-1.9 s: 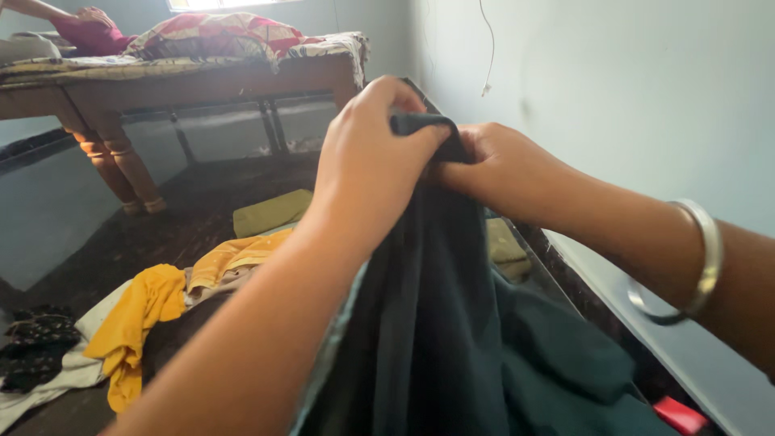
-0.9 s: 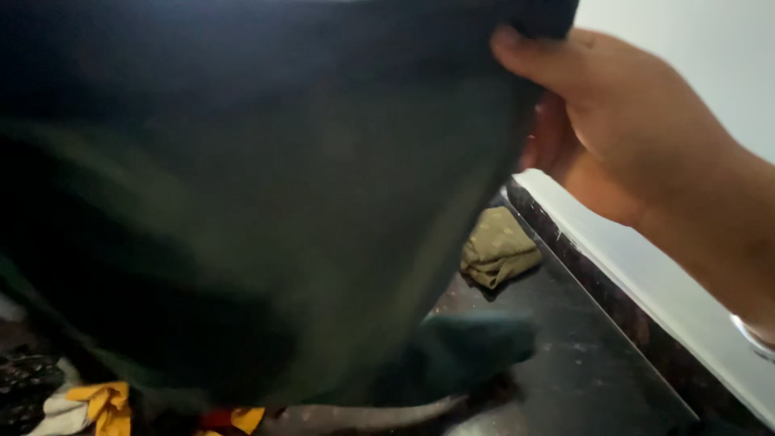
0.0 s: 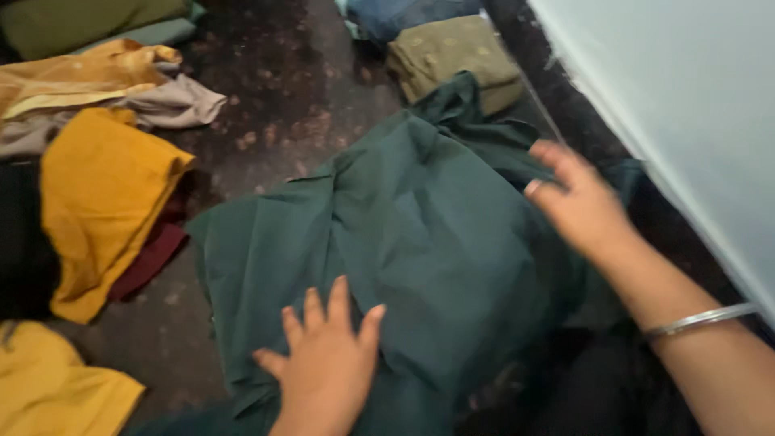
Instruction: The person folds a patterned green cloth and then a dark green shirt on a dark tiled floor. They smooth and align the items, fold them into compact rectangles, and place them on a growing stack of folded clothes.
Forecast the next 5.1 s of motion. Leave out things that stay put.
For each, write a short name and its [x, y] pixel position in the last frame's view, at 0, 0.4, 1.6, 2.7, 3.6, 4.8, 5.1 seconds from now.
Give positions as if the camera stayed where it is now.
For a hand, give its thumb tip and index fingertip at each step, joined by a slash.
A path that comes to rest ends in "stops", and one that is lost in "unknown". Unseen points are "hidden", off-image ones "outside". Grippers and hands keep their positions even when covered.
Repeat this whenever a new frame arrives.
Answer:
dark green shirt: [400, 260] [388, 212] [381, 198] [372, 181] [379, 217] [386, 207] [369, 206]
left hand: [383, 309]/[344, 275] [314, 215]/[296, 183] [382, 279]/[363, 239] [354, 319]/[345, 316] [256, 307]/[276, 320] [227, 308]/[227, 316] [225, 309]/[204, 299]
right hand: [535, 194]/[546, 153] [461, 204]/[467, 169] [459, 188]/[472, 158] [385, 239]/[396, 193] [424, 269]/[410, 248] [416, 279]/[409, 247] [396, 232]/[394, 211]

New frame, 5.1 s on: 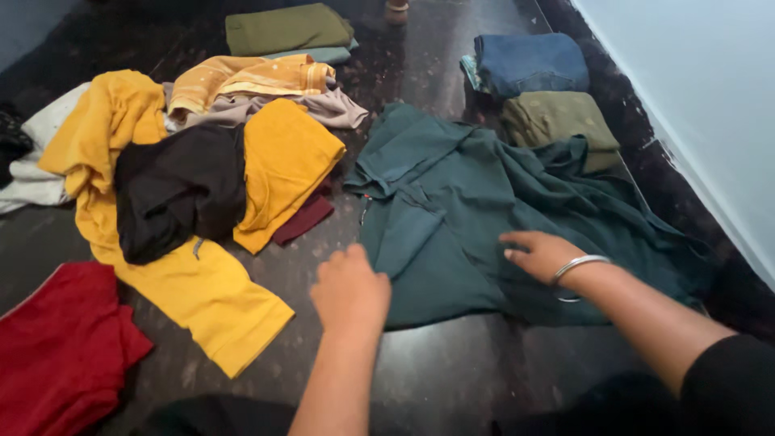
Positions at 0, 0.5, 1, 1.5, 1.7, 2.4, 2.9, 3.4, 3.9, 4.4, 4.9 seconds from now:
dark green shirt: [503, 224] [502, 227] [490, 216] [505, 207] [512, 200] [513, 219] [502, 219] [507, 211] [506, 204] [513, 211] [507, 219]
left hand: [378, 277]/[360, 266] [398, 239]/[391, 239] [367, 212]/[346, 202] [390, 161]/[374, 156] [364, 64]/[348, 61] [402, 211]/[380, 198] [373, 178]/[353, 185] [434, 179]/[435, 181] [441, 169]/[434, 160] [418, 188]/[389, 158] [438, 225]/[423, 184]
right hand: [507, 255]/[501, 239] [473, 255]/[476, 228] [475, 257]/[476, 225] [475, 257]/[477, 226] [475, 260]/[477, 235] [473, 261]/[475, 231] [477, 254]/[478, 226] [476, 255]/[478, 227] [477, 246]/[478, 215] [473, 248]/[476, 218] [475, 253]/[480, 227]

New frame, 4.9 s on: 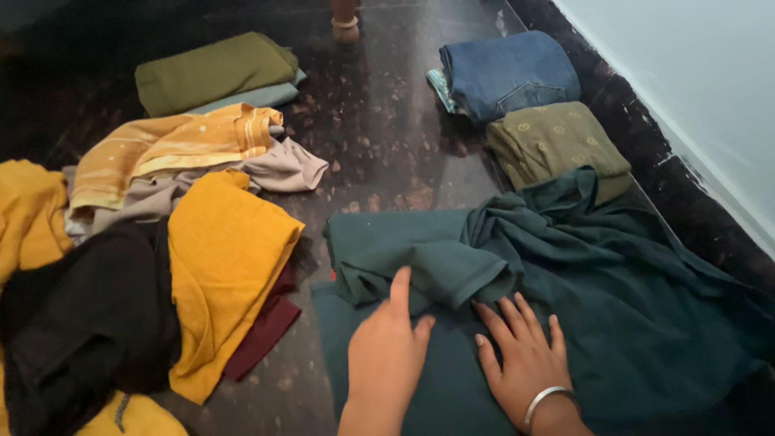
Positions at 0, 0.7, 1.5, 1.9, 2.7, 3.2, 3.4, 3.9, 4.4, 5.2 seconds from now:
dark green shirt: [521, 303] [508, 318] [531, 339] [519, 310] [531, 299] [522, 304] [508, 289] [476, 293] [495, 304] outside
left hand: [430, 327]/[404, 269] [364, 265]/[366, 260] [199, 243]/[194, 199] [404, 331]/[407, 301] [314, 270]/[324, 263] [337, 352]/[330, 356] [340, 311]/[324, 306] [360, 288]/[345, 299] [357, 287]/[330, 280] outside/[343, 429]
right hand: [483, 344]/[483, 302] [479, 344]/[477, 306] [370, 333]/[342, 308] [444, 282]/[437, 268] [427, 294]/[421, 282] [454, 320]/[453, 313] [467, 307]/[469, 294] [457, 194]/[462, 201] [447, 382]/[452, 352] [491, 432]/[505, 415]

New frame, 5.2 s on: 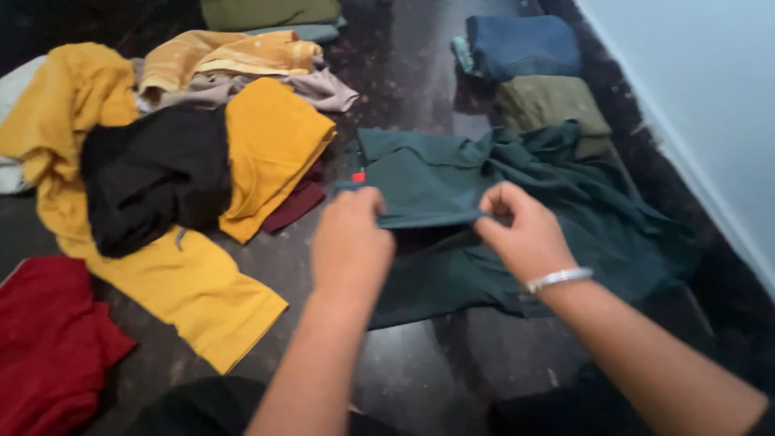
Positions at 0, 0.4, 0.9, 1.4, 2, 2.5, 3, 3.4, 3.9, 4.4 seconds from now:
dark green shirt: [509, 224] [512, 225] [492, 219] [482, 206] [479, 199] [511, 205] [484, 232] [483, 229] [501, 211] [500, 209]
left hand: [373, 225]/[380, 209] [385, 295]/[390, 289] [388, 227]/[376, 225] [383, 152]/[363, 153] [382, 112]/[371, 126] [409, 216]/[401, 171] [379, 234]/[360, 205] [357, 242]/[353, 223] [403, 177]/[384, 154] [377, 195]/[363, 178]
right hand: [476, 228]/[486, 218] [461, 331]/[450, 315] [450, 178]/[450, 180] [473, 136]/[496, 132] [464, 98]/[478, 97] [455, 250]/[463, 218] [562, 202]/[564, 182] [606, 210]/[630, 190] [624, 187]/[634, 156] [597, 154]/[610, 158]

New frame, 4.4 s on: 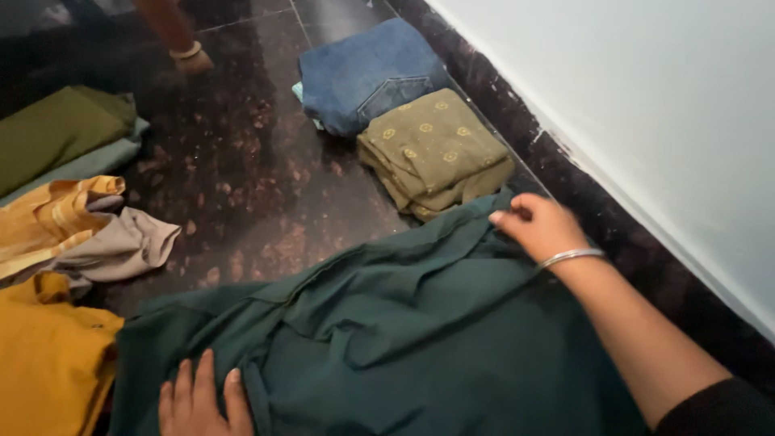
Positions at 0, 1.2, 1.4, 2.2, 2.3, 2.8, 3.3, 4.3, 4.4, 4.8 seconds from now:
dark green shirt: [400, 339] [367, 392] [360, 427] outside outside outside outside outside outside outside
left hand: [231, 378]/[203, 362] [198, 375]/[162, 356] [195, 412]/[152, 380] outside outside outside outside outside outside outside
right hand: [496, 213]/[517, 205] [463, 250]/[468, 188] [465, 364]/[464, 302] outside outside outside outside/[648, 411] [747, 399]/[720, 370] [755, 379]/[746, 357] [707, 314]/[698, 308]

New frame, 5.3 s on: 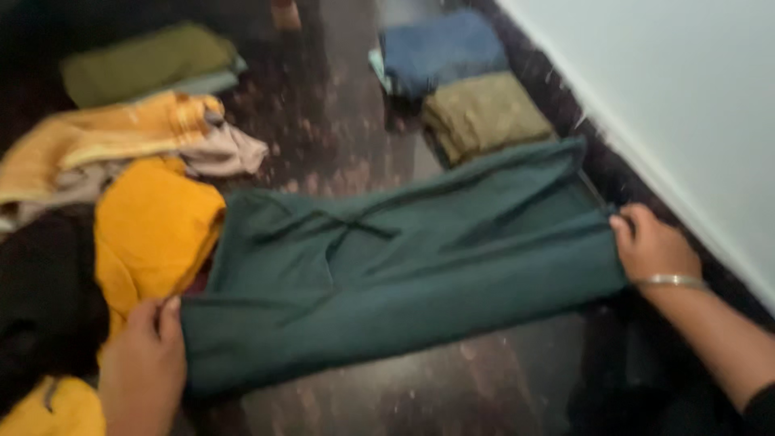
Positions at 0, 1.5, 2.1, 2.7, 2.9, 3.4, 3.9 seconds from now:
dark green shirt: [400, 272] [398, 270] [438, 286] [432, 339] [428, 326] [455, 291] [458, 291]
left hand: [175, 307]/[166, 310] [351, 327]/[338, 282] [361, 387]/[333, 304] [313, 424]/[307, 390] [335, 341]/[337, 310] [332, 269]/[327, 253] [594, 260]/[585, 231]
right hand: [615, 219]/[627, 214] [426, 318]/[424, 272] [526, 370]/[515, 295] [568, 314]/[557, 287] [569, 243]/[555, 221] [607, 175]/[600, 165] [623, 191]/[631, 186]

